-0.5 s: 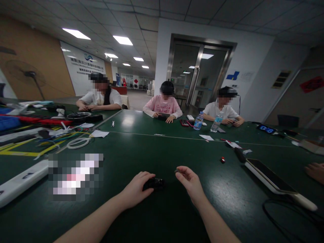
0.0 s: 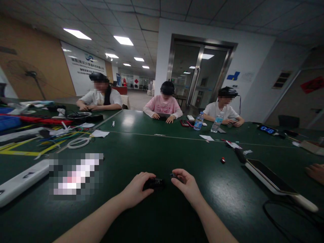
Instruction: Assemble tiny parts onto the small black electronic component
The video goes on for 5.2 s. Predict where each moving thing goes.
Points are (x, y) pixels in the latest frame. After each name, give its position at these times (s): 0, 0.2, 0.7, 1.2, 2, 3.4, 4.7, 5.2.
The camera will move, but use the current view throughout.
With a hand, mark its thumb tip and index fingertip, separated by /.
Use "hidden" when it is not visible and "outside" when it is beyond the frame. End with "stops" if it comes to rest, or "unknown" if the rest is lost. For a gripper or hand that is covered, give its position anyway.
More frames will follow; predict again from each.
tiny metallic part: (173, 175) (165, 180) (158, 185) (158, 182) (157, 183) (157, 186) (174, 173) (177, 173)
right hand: (172, 179)/(171, 173) (167, 184)/(166, 178) (159, 192)/(156, 184) (161, 189)/(159, 179) (160, 191)/(157, 185) (158, 195)/(156, 187) (175, 175)/(173, 169) (180, 171)/(176, 168)

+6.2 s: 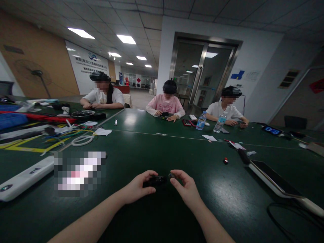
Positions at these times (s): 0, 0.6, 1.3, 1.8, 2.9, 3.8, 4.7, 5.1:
tiny metallic part: (171, 175) (158, 182) stops
right hand: (171, 179)/(170, 172) (160, 191)/(156, 183) (161, 191)/(157, 186) (162, 191)/(158, 184) (162, 190)/(159, 182) (162, 190)/(159, 182) (162, 191)/(159, 182) (162, 190)/(160, 180)

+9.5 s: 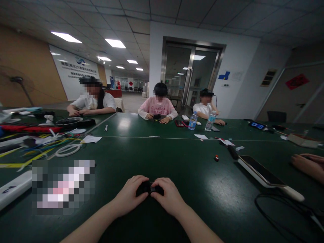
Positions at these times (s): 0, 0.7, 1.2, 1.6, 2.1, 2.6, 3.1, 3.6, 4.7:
tiny metallic part: (152, 189) (153, 189) (166, 174) (173, 169) (172, 170) (171, 170) (171, 170) (171, 170) (153, 188)
right hand: (153, 195)/(151, 188) (154, 195)/(151, 188) (165, 177)/(166, 170) (174, 172)/(173, 166) (173, 172)/(172, 167) (173, 173)/(172, 168) (172, 173)/(171, 168) (172, 173)/(170, 168) (153, 196)/(151, 188)

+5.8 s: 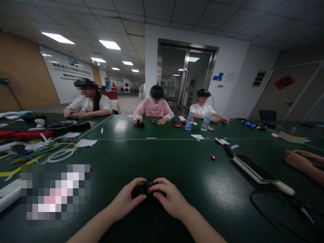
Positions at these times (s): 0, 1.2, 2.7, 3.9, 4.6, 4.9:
left hand: (143, 196)/(147, 181) (144, 191)/(150, 189) stops

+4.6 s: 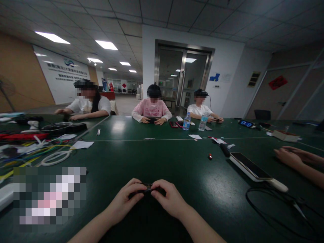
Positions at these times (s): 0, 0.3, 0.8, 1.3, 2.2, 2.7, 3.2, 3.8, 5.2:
small black electronic component: (144, 189) (144, 189) (144, 190) (143, 189) (144, 191) (144, 192) (142, 192) (142, 195) (142, 196)
left hand: (142, 194)/(147, 190) (141, 194)/(148, 190) (142, 193)/(147, 191) (141, 194)/(145, 186) (142, 195)/(148, 188) (142, 195)/(148, 189) (141, 196)/(145, 185) (142, 202)/(148, 184) (143, 204)/(148, 188)
right hand: (153, 193)/(150, 191) (153, 193)/(150, 191) (153, 193)/(150, 189) (153, 193)/(150, 189) (153, 193)/(149, 189) (153, 194)/(148, 187) (151, 198)/(147, 188) (149, 203)/(146, 193) (149, 203)/(146, 195)

